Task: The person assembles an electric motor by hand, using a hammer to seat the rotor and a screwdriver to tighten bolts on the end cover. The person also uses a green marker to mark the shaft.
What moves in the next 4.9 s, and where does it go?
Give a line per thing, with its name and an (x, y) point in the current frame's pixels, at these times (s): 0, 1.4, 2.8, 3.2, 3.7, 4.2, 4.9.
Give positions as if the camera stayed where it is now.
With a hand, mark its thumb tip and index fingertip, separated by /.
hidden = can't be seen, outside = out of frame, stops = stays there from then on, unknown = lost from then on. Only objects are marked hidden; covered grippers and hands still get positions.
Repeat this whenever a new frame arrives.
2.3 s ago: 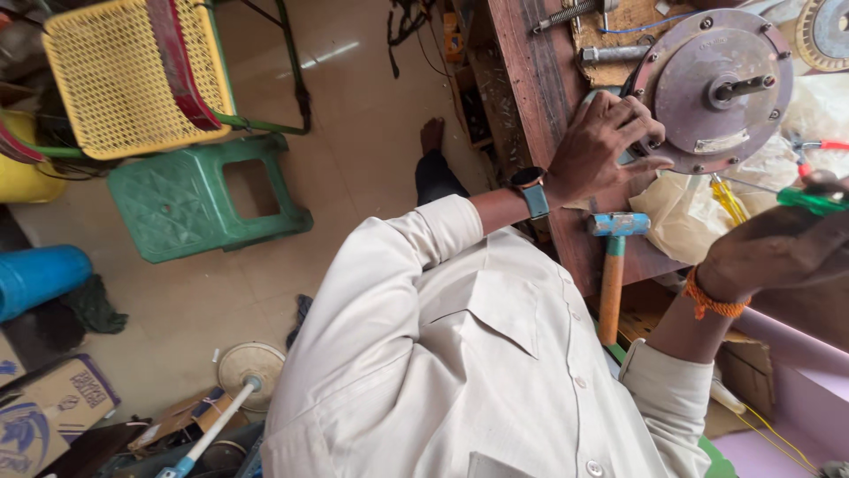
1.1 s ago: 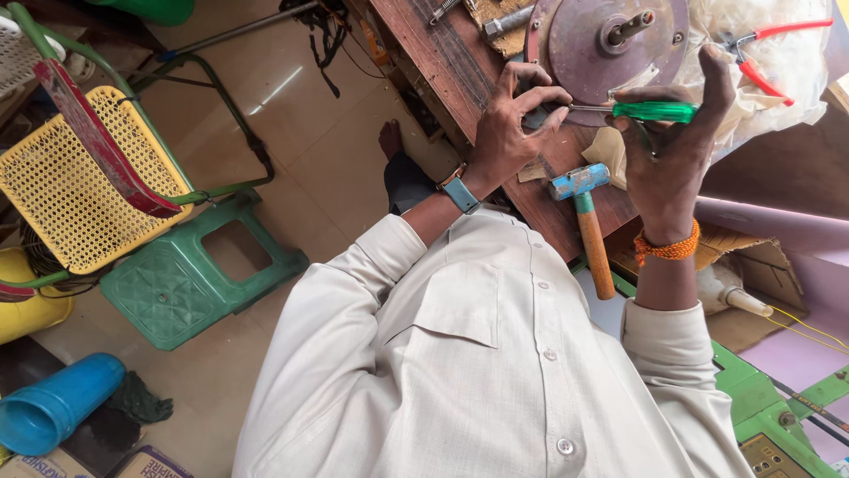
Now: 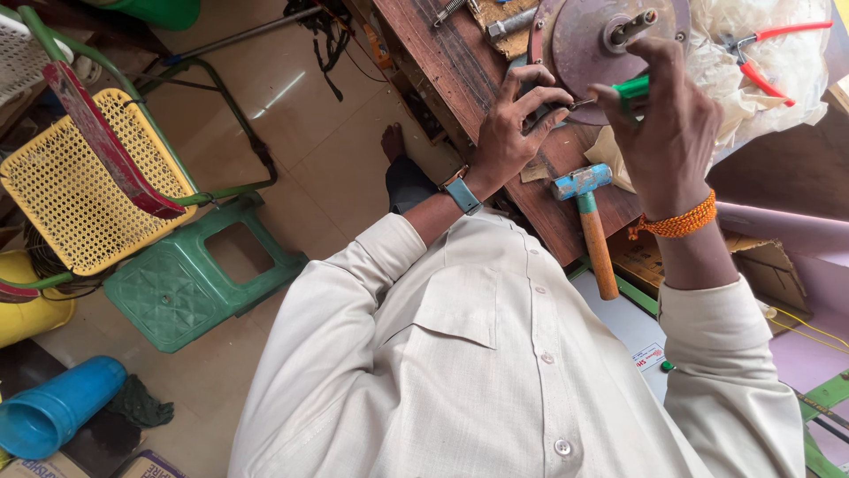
green-handled screwdriver: (621, 92) (622, 95) (622, 100) (636, 84) (649, 106) (713, 127) (633, 101)
left hand: (568, 115)/(569, 100) (565, 115)/(561, 103) (539, 115)/(530, 93) (549, 124)/(541, 109) (541, 126)/(538, 119) (558, 125)/(539, 104) (564, 117)/(543, 107)
right hand: (594, 91)/(627, 50) (603, 98)/(628, 44) (606, 101)/(625, 58) (601, 115)/(606, 63) (661, 185)/(646, 99) (676, 136)/(733, 92) (610, 98)/(659, 74)

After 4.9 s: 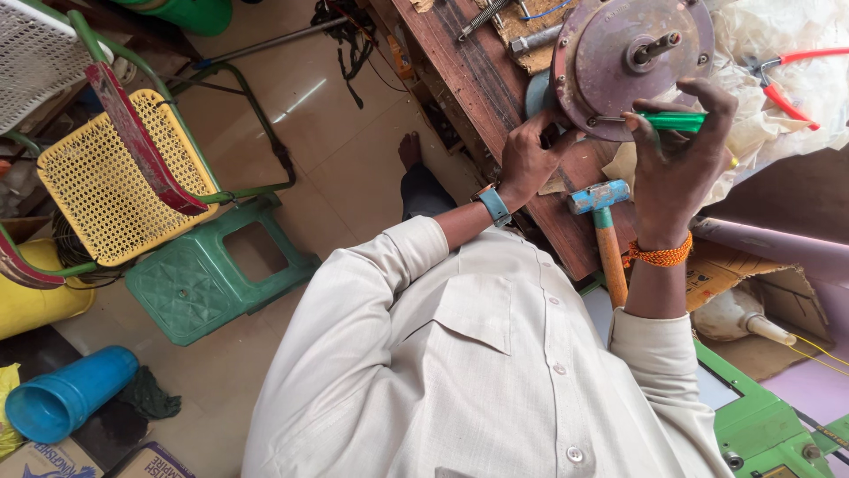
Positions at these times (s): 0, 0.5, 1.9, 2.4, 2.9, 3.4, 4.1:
green-handled screwdriver: (655, 121) (659, 138) (638, 112) (640, 107) (631, 113) (629, 113) (654, 107)
left hand: (585, 133)/(564, 123) (583, 139)/(571, 133) (579, 137)/(566, 141) (600, 333)/(621, 294) outside/(702, 460) outside outside
right hand: (632, 117)/(683, 95) (634, 125)/(675, 134) (612, 109)/(635, 88) (618, 112)/(650, 74) (623, 114)/(643, 94) (613, 107)/(628, 89) (625, 107)/(673, 73)

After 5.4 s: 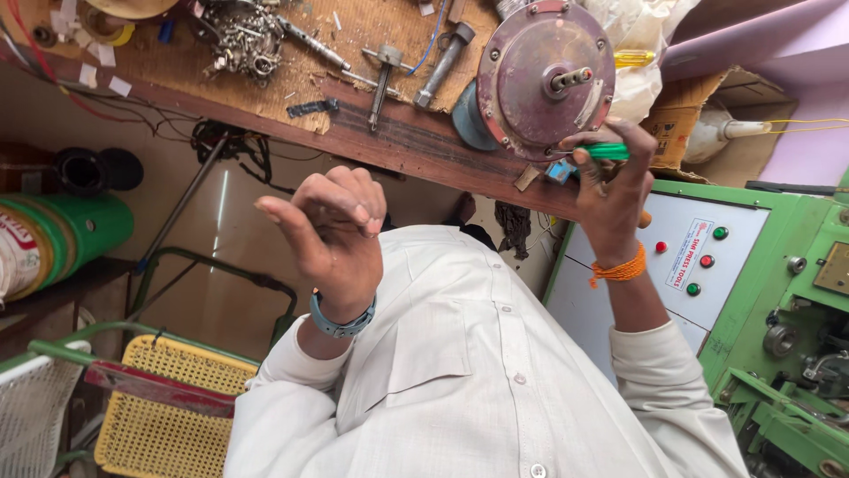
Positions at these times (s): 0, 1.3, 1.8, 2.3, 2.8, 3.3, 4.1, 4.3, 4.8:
green-handled screwdriver: (594, 151) (657, 27) (638, 22) outside (553, 7) (564, 33) (534, 21) (538, 16) outside
left hand: (258, 212)/(352, 220) (308, 186)/(391, 182) (301, 196)/(388, 182) (438, 74)/(439, 76) (483, 52)/(489, 23) (495, 57)/(498, 46) (497, 56)/(499, 42) (495, 51)/(498, 37) (439, 69)/(455, 65)
right hand: (576, 146)/(611, 125) (642, 25)/outside (614, 30)/outside (599, 16)/outside (519, 9)/outside (552, 18)/(582, 18) (514, 34)/outside (521, 29)/outside outside

